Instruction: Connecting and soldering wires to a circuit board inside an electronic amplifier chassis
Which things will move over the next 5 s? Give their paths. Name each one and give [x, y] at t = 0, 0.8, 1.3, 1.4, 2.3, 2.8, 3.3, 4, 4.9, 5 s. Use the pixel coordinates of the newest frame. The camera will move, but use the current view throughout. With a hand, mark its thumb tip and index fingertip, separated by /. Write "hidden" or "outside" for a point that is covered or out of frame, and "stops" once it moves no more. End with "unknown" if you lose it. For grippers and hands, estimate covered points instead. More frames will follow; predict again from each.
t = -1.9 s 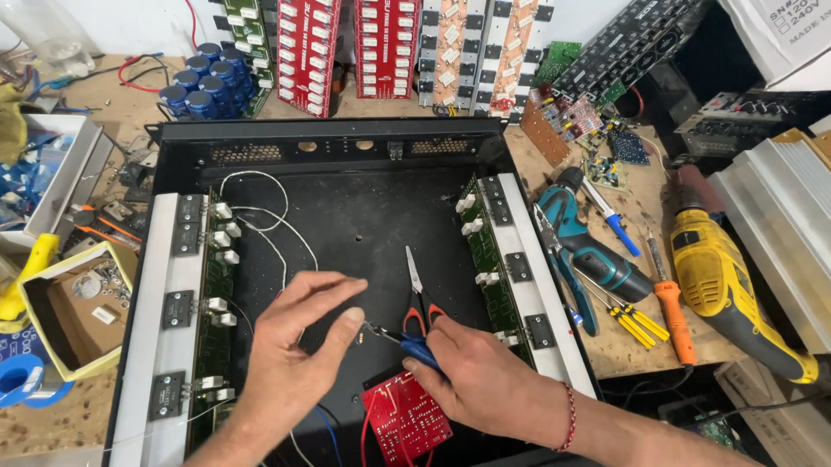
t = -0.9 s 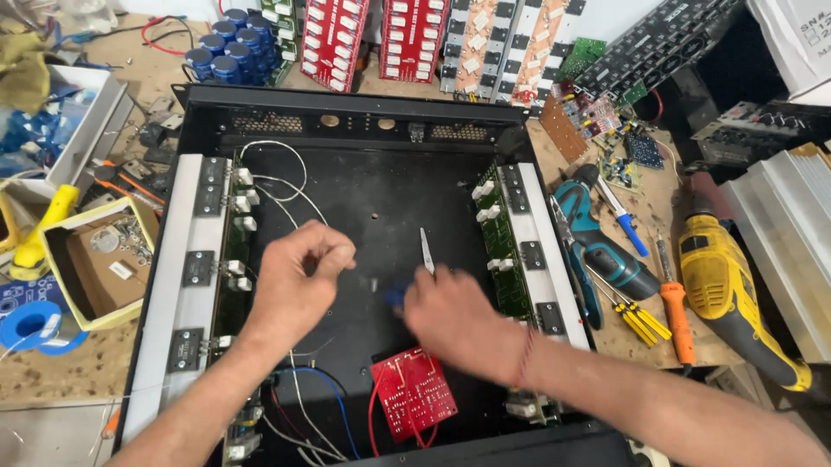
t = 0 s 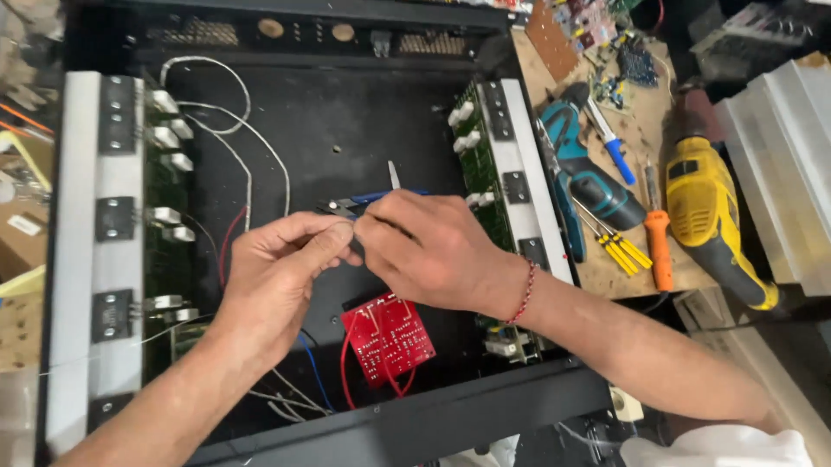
red circuit board with blue relays: [387, 339] [399, 319] [364, 427] [364, 429] [364, 456] [360, 462] [357, 460] [347, 466] [270, 444] [272, 443]
left hand: [348, 235]/[356, 231] [387, 303]/[408, 286] [338, 457]/[352, 406] unknown
right hand: [367, 223]/[368, 233] [505, 314]/[503, 311] [486, 425]/[476, 418] [480, 439]/[468, 430] [419, 466]/outside outside/[402, 463] outside outside outside outside

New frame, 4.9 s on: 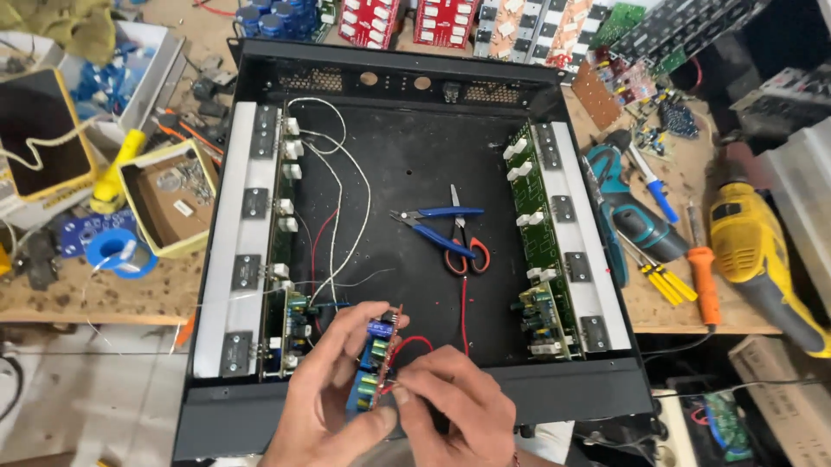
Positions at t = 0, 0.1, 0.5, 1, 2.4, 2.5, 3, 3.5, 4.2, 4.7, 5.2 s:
red circuit board with blue relays: [377, 363] [376, 361] [362, 363] [361, 362] [431, 408] [431, 409] [422, 403] [413, 398] [431, 396] [429, 369] [422, 304]
left hand: [390, 403]/[389, 308] [393, 394]/[387, 306] [386, 398]/[393, 302] [384, 402]/[394, 302] [430, 443]/[444, 418] [432, 437]/[444, 427] [423, 423]/[442, 416] [430, 425]/[446, 408] [450, 435]/[455, 401] [412, 440]/[434, 389] outside/[265, 449]
right hand: [398, 382]/[399, 377] [397, 379]/[395, 377] [404, 350]/[403, 357] [398, 348]/[398, 356] [451, 430]/[451, 421] [451, 430]/[450, 421] [446, 426]/[449, 419] [443, 423]/[442, 418] [509, 367]/[510, 366] [434, 265]/[445, 265] [393, 230]/[401, 236]

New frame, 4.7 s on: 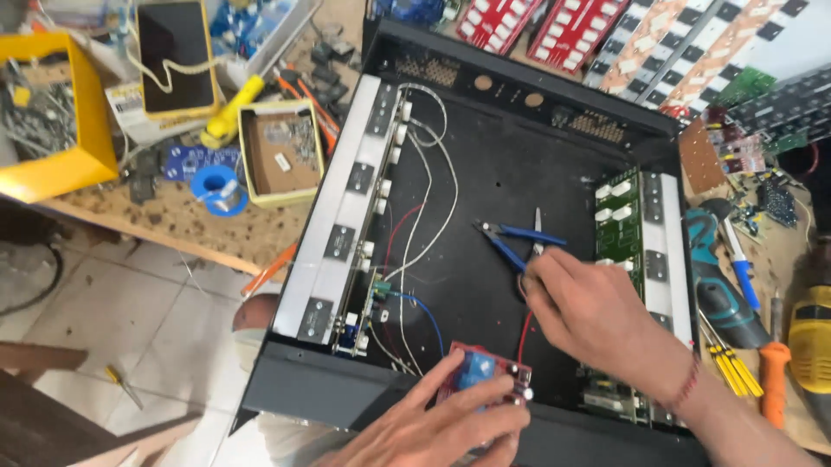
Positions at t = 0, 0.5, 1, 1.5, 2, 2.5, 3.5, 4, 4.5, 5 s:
blue-handled flush cutters: [512, 240] [512, 240] [512, 240] [512, 240] [512, 240] [512, 240] [512, 240] [512, 240] [512, 232] [550, 297]
red circuit board with blue relays: [487, 383] [495, 317] stops
small resistor: hidden hidden hidden hidden hidden hidden [526, 348] [557, 374] [520, 313] [468, 265]
left hand: [498, 461]/[531, 416] [318, 466]/[326, 418] [315, 413]/[336, 384] [333, 369]/[337, 372] [344, 361]/[348, 372] [347, 360]/[351, 374] [505, 333]/[516, 303] [532, 360]/[521, 356] [508, 318]/[513, 316] [466, 288]/[470, 269]
right hand: [527, 283]/[538, 286] [478, 233]/[484, 241] [459, 207]/[466, 220] [305, 196]/[340, 213] [429, 274]/[413, 278] [423, 280]/[419, 288] [539, 347]/[564, 350] [582, 373]/[593, 379] [510, 268]/[526, 214] [542, 317]/[525, 279]

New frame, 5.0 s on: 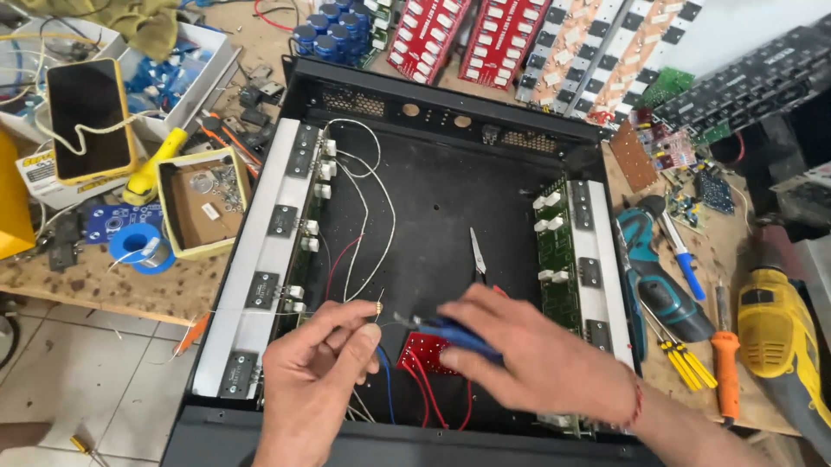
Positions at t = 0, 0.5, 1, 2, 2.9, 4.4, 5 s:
blue-handled flush cutters: [454, 335] [435, 344] [435, 341] [453, 292] [463, 291] [452, 267] [452, 267]
red circuit board with blue relays: [428, 353] [428, 353] [428, 353] [428, 353] [428, 353] [465, 415] [425, 459]
small resistor: [378, 309] [378, 313] [378, 315] hidden hidden hidden outside
left hand: [377, 333]/[381, 313] [373, 336]/[379, 313] [373, 337]/[381, 315] [254, 270]/[273, 291] [369, 271]/[375, 249] [460, 437]/[466, 418] outside
right hand: [444, 357]/[433, 317] [427, 367]/[417, 326] [425, 365]/[422, 325] [438, 320]/[454, 292] [432, 303]/[420, 263] [544, 464]/[549, 454] outside

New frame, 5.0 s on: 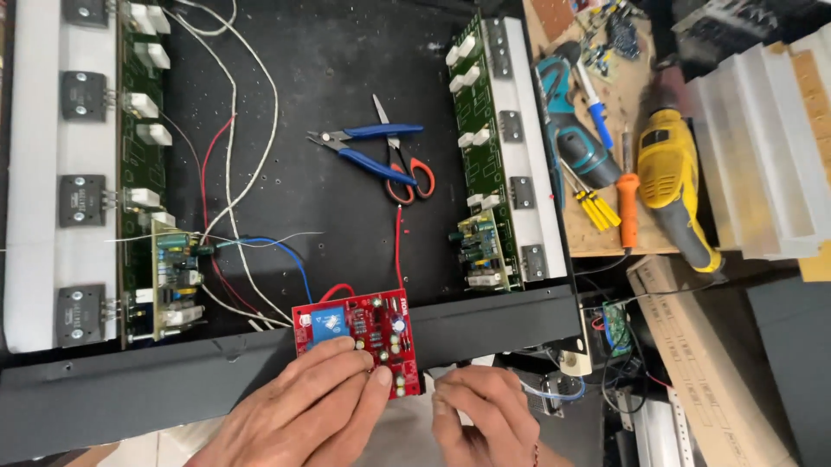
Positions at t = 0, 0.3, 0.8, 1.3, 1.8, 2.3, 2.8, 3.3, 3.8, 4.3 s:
red circuit board with blue relays: [357, 344] [355, 352] [352, 353] [316, 331] [292, 317] [296, 314] [306, 318] [310, 321] [313, 320] [334, 342]
small resistor: [430, 379] [418, 388] [393, 372] [363, 353] [297, 349] [300, 342] hidden hidden hidden hidden
left hand: [365, 398]/[387, 371] [358, 401]/[378, 379] [355, 389]/[368, 373] [300, 366]/[298, 317] [286, 355]/[265, 299] [294, 351]/[270, 297] [297, 365]/[273, 312] [300, 367]/[284, 326] [299, 364]/[282, 333] [321, 385]/[343, 351]
right hand: [438, 387]/[441, 389] [425, 388]/[427, 380] [415, 383]/[416, 378] [371, 362]/[370, 349] [309, 345]/[310, 345] [317, 335]/[318, 341] [321, 351]/[320, 341] [328, 364]/[314, 341] [323, 363]/[320, 352] [360, 382]/[355, 369]

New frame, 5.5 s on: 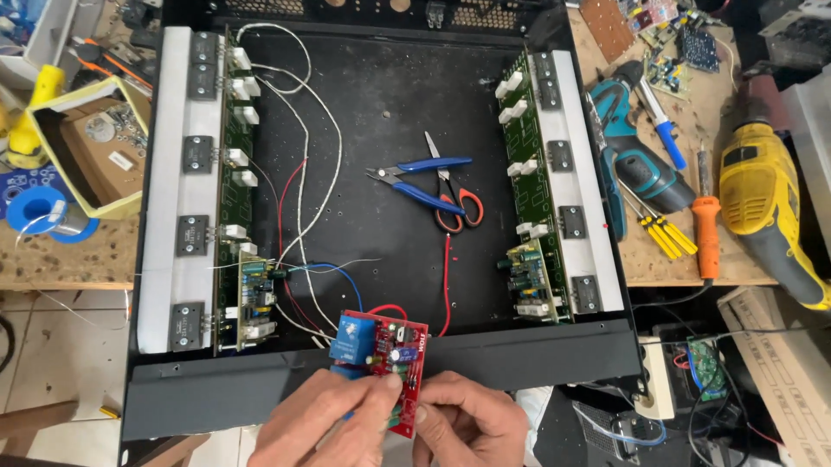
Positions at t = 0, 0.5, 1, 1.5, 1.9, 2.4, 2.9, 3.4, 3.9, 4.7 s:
red circuit board with blue relays: [379, 366] [382, 365] [385, 341] [397, 346] [390, 334] [400, 315] [404, 272] stops
small resistor: hidden hidden hidden hidden hidden [459, 373] [454, 336] [448, 339] [456, 348] [438, 335]
left hand: [366, 396]/[399, 378] [377, 388]/[410, 373] [417, 406]/[424, 391] [423, 402]/[431, 389] [429, 436]/[446, 391] [437, 362]/[457, 346] [445, 337]/[459, 326] [449, 341]/[454, 347] [463, 342]/[468, 344] [436, 339]/[432, 367]
right hand: [406, 405]/[410, 408] [409, 411]/[408, 408] [414, 401]/[412, 403] [450, 411]/[447, 419] [477, 411]/[469, 417] [469, 372]/[469, 384] [463, 342]/[466, 357] [444, 351]/[453, 366] [453, 349]/[453, 364] [450, 363]/[453, 335]

